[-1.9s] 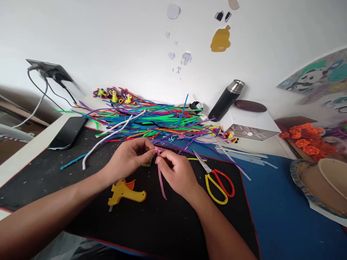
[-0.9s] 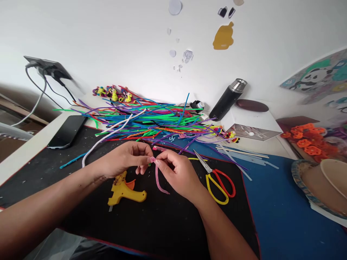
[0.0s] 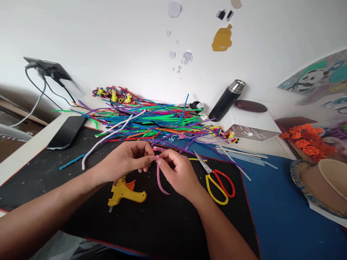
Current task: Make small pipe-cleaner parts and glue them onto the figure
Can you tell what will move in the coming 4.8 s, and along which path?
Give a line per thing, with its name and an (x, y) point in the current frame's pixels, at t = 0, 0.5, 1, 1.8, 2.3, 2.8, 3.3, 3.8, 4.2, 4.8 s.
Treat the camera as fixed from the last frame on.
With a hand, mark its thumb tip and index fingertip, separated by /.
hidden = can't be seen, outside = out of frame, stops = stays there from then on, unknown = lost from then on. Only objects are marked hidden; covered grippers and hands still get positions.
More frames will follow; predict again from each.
pink pipe cleaner: (158, 175) (159, 177) (164, 179) (158, 184) (143, 185) (149, 192) (147, 188) (146, 189) (145, 187) (147, 189)
left hand: (161, 161)/(150, 162) (159, 163)/(150, 165) (156, 163)/(150, 168) (153, 162)/(148, 167) (153, 159)/(148, 163) (155, 154)/(151, 161) (158, 157)/(151, 164) (155, 161)/(153, 163) (155, 162)/(151, 166) (160, 164)/(151, 167)
right hand: (156, 160)/(158, 163) (154, 161)/(156, 164) (157, 160)/(158, 164) (154, 160)/(156, 165) (156, 160)/(154, 163) (157, 158)/(158, 165) (156, 159)/(157, 166) (155, 161)/(155, 168) stops

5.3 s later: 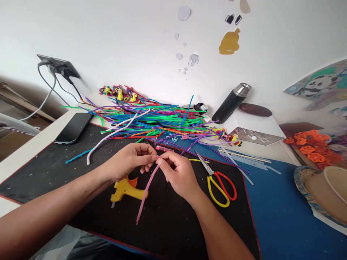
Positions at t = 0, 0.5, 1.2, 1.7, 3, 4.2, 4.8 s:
pink pipe cleaner: (147, 186) (142, 186) (142, 182) (154, 175) (151, 178) stops
left hand: (163, 159)/(154, 162) (163, 159)/(153, 161) (162, 156)/(153, 159) (162, 155)/(154, 157) (162, 163)/(152, 162) (157, 157)/(152, 162) (156, 160)/(157, 155)

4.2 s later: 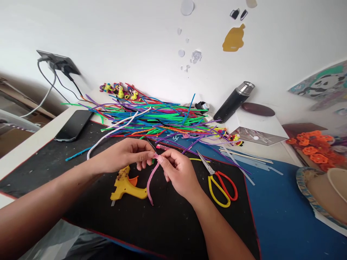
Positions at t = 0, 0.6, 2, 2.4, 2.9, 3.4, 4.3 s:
pink pipe cleaner: (151, 175) (151, 175) (158, 168) (167, 163) (166, 162) (165, 162) (160, 161)
left hand: (158, 156)/(153, 161) (157, 159)/(158, 154) (165, 149)/(166, 149) (174, 144)/(173, 145) (174, 145)/(173, 145) (174, 144)/(172, 146) (175, 147)/(169, 148)
right hand: (157, 156)/(159, 164) (157, 157)/(158, 165) (169, 148)/(170, 156) (177, 144)/(178, 151) (177, 143)/(178, 150) (177, 143)/(178, 150) (173, 145)/(174, 152)

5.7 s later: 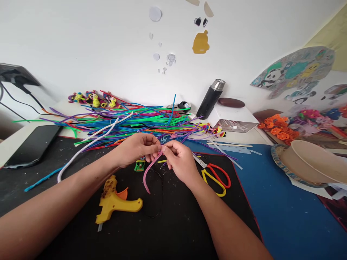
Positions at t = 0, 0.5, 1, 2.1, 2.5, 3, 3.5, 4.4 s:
pink pipe cleaner: (149, 166) (149, 166) (151, 165) (148, 165) (157, 150) (158, 142) (146, 123) (140, 117)
left hand: (167, 151)/(158, 152) (168, 148)/(159, 149) (167, 145)/(157, 147) (164, 144)/(156, 147) (170, 154)/(165, 152) (158, 142)/(155, 147) (147, 124)/(145, 129) (140, 117)/(139, 125)
right hand: (162, 146)/(163, 153) (162, 144)/(163, 152) (160, 144)/(161, 151) (160, 144)/(161, 151) (166, 140)/(166, 147) (165, 139)/(165, 148) (169, 140)/(169, 145) (153, 148)/(153, 149)

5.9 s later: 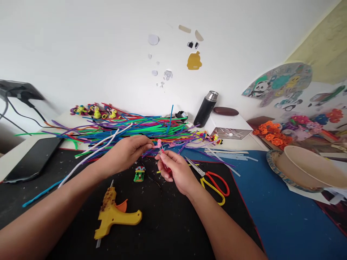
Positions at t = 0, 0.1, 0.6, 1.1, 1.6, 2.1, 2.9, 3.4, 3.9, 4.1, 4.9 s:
pink pipe cleaner: (155, 147) (155, 147) (155, 147) (154, 147) (154, 148) (154, 151) (155, 155) (155, 157) (154, 160) stops
pink lighter: (166, 166) (165, 158) (167, 162) (160, 162) (157, 170) (165, 160) (163, 163) (162, 163) (161, 164) (161, 164) (162, 162)
left hand: (154, 145)/(152, 151) (154, 146)/(154, 150) (154, 144)/(154, 148) (152, 144)/(148, 150) (153, 145)/(147, 153) (152, 147)/(146, 155) (156, 150)/(146, 158) (157, 152)/(146, 160) (156, 155)/(145, 163) (156, 155)/(144, 164) (152, 154)/(143, 163)
right hand: (159, 153)/(157, 160) (161, 151)/(159, 160) (165, 149)/(159, 164) (156, 158)/(160, 165) (156, 159)/(155, 173) (157, 157)/(168, 169) (154, 162)/(165, 171) (154, 162)/(164, 171) (152, 164)/(163, 173) (152, 163)/(163, 173) (155, 161)/(164, 171)

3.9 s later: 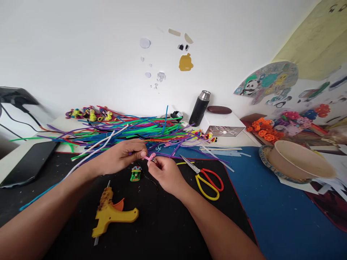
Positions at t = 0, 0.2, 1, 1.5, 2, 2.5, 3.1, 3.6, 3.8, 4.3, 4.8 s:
pink pipe cleaner: (148, 158) (148, 159) (146, 158) (146, 160) (146, 154) (148, 152) (150, 160) (148, 159) (147, 160) (152, 138) (160, 141)
pink lighter: (156, 162) (156, 162) (157, 160) (156, 161) (158, 159) (160, 153) (162, 152) (161, 156) (158, 157) (163, 153) (156, 157)
left hand: (149, 153)/(140, 162) (150, 153)/(139, 163) (146, 153)/(138, 162) (147, 154)/(138, 163) (146, 150)/(141, 159) (146, 149)/(140, 156) (149, 156)/(144, 161) (147, 157)/(145, 160) (147, 156)/(148, 158) stops
right hand: (147, 162)/(158, 171) (147, 162)/(158, 171) (149, 160)/(159, 169) (149, 162)/(159, 170) (150, 157)/(159, 168) (160, 146)/(159, 155) (154, 150)/(160, 159) (151, 156)/(158, 163) (148, 158)/(157, 164) (154, 151)/(158, 158) (146, 158)/(154, 164)

